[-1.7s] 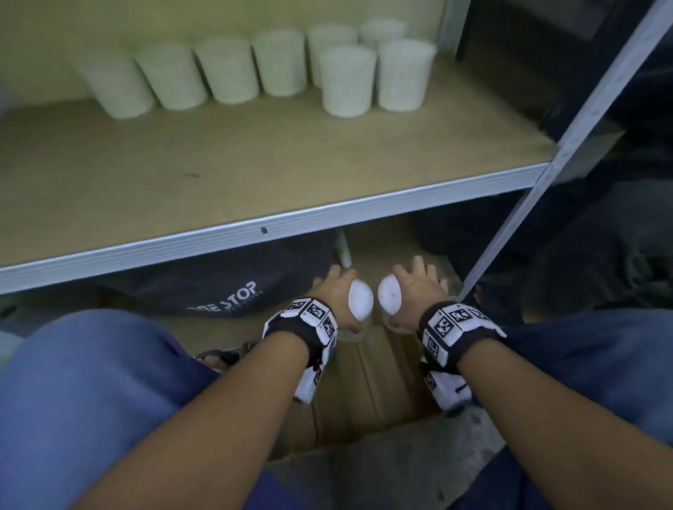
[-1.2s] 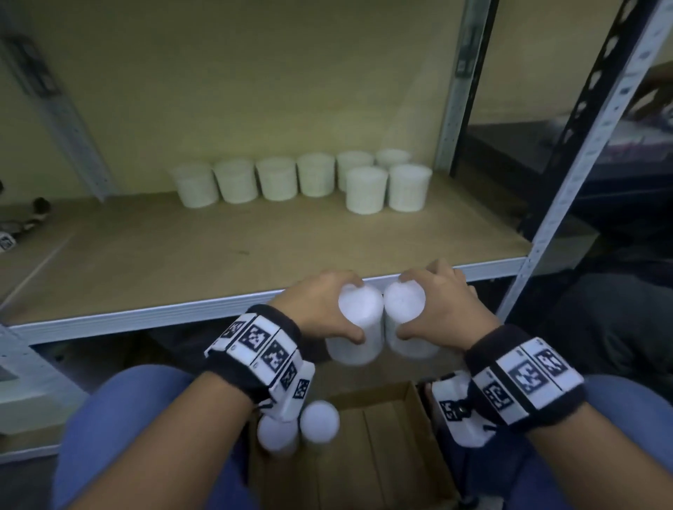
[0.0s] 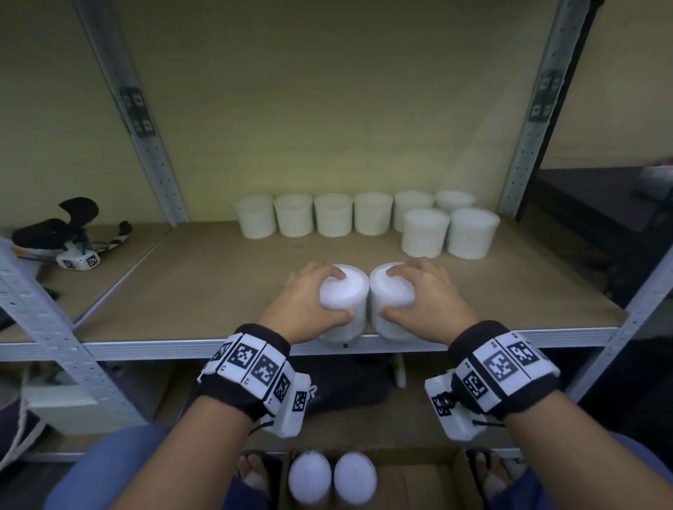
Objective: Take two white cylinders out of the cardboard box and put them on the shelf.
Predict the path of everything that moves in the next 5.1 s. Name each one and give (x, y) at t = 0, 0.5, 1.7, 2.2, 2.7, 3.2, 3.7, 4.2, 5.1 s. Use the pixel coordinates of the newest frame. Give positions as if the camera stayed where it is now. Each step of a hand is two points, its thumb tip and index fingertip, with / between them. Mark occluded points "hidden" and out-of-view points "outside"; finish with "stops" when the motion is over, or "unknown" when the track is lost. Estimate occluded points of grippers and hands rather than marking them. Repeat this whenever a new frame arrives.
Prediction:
white cylindrical tub: (343, 302) (343, 301) (347, 255) (347, 241) (346, 236) (339, 235) stops
white cylindrical tub: (392, 300) (393, 300) (372, 253) (372, 239) (372, 235) (382, 235) stops
left hand: (354, 313)/(346, 277) (356, 305)/(356, 293) (342, 244)/(348, 241) (341, 230)/(346, 228) (340, 226)/(343, 223) (335, 259)/(334, 255) (329, 442)/(327, 440) (321, 491)/(312, 451) (318, 482)/(313, 441)
right hand: (377, 307)/(386, 270) (401, 298)/(393, 289) (385, 244)/(376, 235) (382, 228)/(374, 225) (380, 225)/(374, 221) (371, 276)/(372, 280) (363, 437)/(365, 445) (354, 492)/(358, 457) (347, 497)/(343, 451)

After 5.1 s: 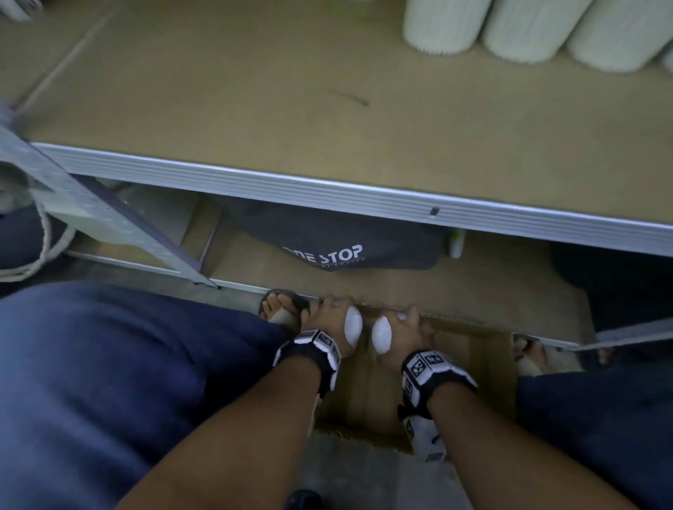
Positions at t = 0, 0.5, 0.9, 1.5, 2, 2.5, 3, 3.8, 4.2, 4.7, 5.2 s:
white cylindrical tub: (348, 328) (343, 304) (331, 234) (283, 102) (273, 100) (267, 101) (279, 58) outside outside outside outside
white cylindrical tub: (386, 335) (398, 308) (427, 249) (393, 111) (383, 111) (385, 107) (370, 62) outside outside outside outside
left hand: (350, 340)/(349, 300) (348, 339)/(348, 266) (345, 269)/(351, 143) (308, 104)/(282, 19) (287, 104)/(274, 41) (232, 93)/(258, 86) (251, 36)/(273, 32) outside outside outside outside
right hand: (379, 358)/(381, 315) (380, 345)/(386, 276) (409, 303)/(413, 189) (367, 124)/(387, 36) (360, 108)/(378, 35) (420, 86)/(388, 92) (399, 35)/(376, 40) outside outside outside outside

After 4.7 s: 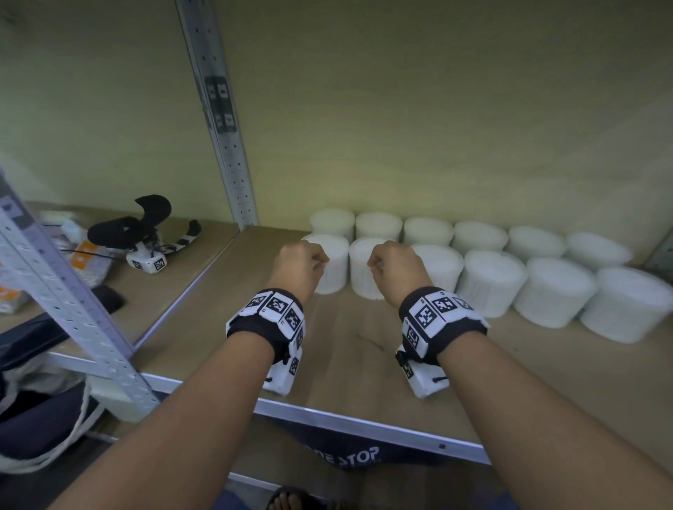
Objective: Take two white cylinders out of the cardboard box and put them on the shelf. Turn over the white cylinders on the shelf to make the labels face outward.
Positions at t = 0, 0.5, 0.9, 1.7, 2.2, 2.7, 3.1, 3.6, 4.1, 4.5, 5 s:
white cylindrical tub: (626, 304) (626, 304) (626, 304) (642, 304) stops
left hand: (317, 263)/(325, 261) (360, 255)/(353, 238) (490, 257)/(476, 236) (588, 277)/(560, 261) stops
right hand: (381, 262)/(371, 260) (426, 256)/(420, 247) (579, 265)/(569, 255) (637, 281)/(647, 276) (631, 285)/(642, 276) (628, 282)/(643, 275) (631, 287)/(633, 273) (618, 284)/(634, 274) (636, 283)/(634, 270) (629, 283)/(639, 275) (630, 277)/(628, 268)

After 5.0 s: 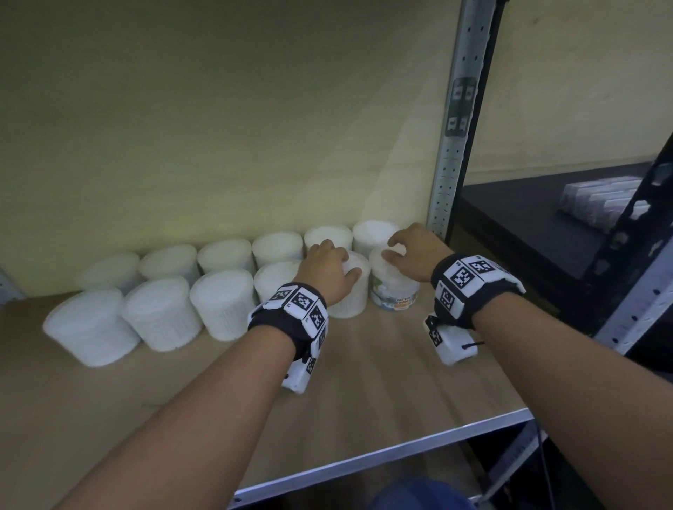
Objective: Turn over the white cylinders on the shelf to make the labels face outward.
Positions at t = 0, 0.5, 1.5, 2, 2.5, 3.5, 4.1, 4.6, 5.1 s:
white cylindrical tub: (348, 286) (348, 287) (348, 287) (347, 286) (345, 287) (355, 310) (389, 374) (389, 373) (391, 389)
white cylindrical tub: (393, 279) (394, 280) (394, 280) (394, 279) (395, 279) (411, 305) (466, 370) (467, 374) (470, 360)
left hand: (358, 266)/(344, 255) (359, 268)/(345, 258) (363, 268)/(344, 251) (356, 266)/(340, 251) (340, 270)/(353, 251) (364, 296)/(360, 270) (411, 370)/(404, 332) (412, 371)/(403, 332) (308, 329)/(308, 298)
right hand: (386, 256)/(390, 247) (384, 266)/(389, 247) (385, 266)/(389, 247) (383, 267)/(390, 248) (384, 266)/(390, 248) (400, 289)/(406, 269) (451, 350)/(451, 320) (453, 352)/(453, 322) (348, 317)/(350, 297)

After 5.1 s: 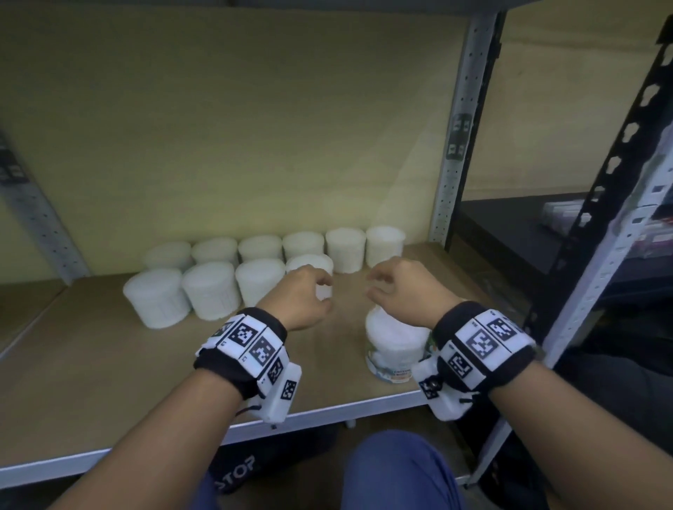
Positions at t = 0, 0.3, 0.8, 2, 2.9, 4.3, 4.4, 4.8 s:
white cylindrical tub: (313, 269) (313, 269) (307, 281) stops
left hand: (333, 297)/(333, 276) (284, 282)/(279, 264) (267, 270)/(255, 257) (269, 273)/(257, 263) stops
right hand: (365, 288)/(366, 277) (301, 271)/(311, 261) (292, 268)/(313, 257) (296, 269)/(313, 256) (292, 270)/(314, 255) (291, 269)/(313, 251) (293, 269)/(312, 252) (314, 270)/(302, 254)

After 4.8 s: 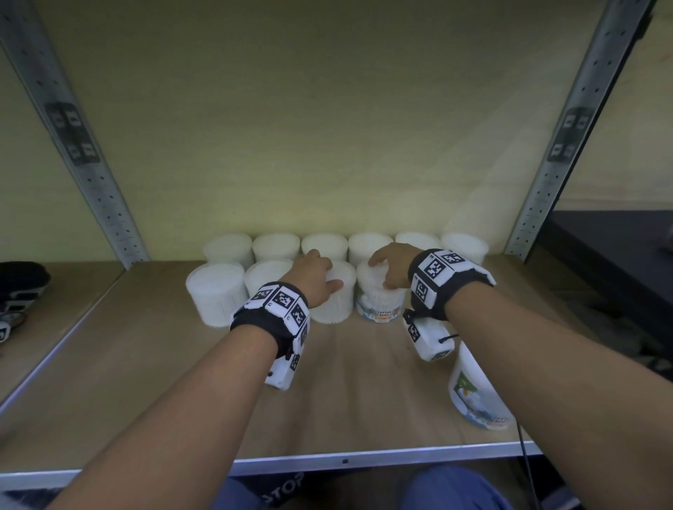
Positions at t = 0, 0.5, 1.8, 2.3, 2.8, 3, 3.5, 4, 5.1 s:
white cylindrical tub: (332, 293) (332, 294) (333, 294) (334, 293) (333, 293) (335, 293) (333, 293) (334, 293) (340, 368)
white cylindrical tub: (380, 292) (378, 293) (379, 293) (379, 293) (378, 293) (378, 293) (378, 293) (378, 293) (403, 372)
left hand: (341, 281)/(328, 265) (341, 281)/(327, 266) (338, 277)/(333, 257) (346, 274)/(327, 259) (347, 264)/(334, 250) (347, 274)/(326, 261) (337, 274)/(336, 256) (343, 278)/(335, 258) (354, 355)/(344, 325)
right hand: (390, 281)/(374, 260) (369, 277)/(384, 260) (372, 277)/(382, 261) (372, 277)/(383, 261) (371, 276)/(381, 259) (371, 277)/(382, 260) (370, 276)/(381, 260) (371, 278)/(382, 260) (391, 357)/(396, 321)

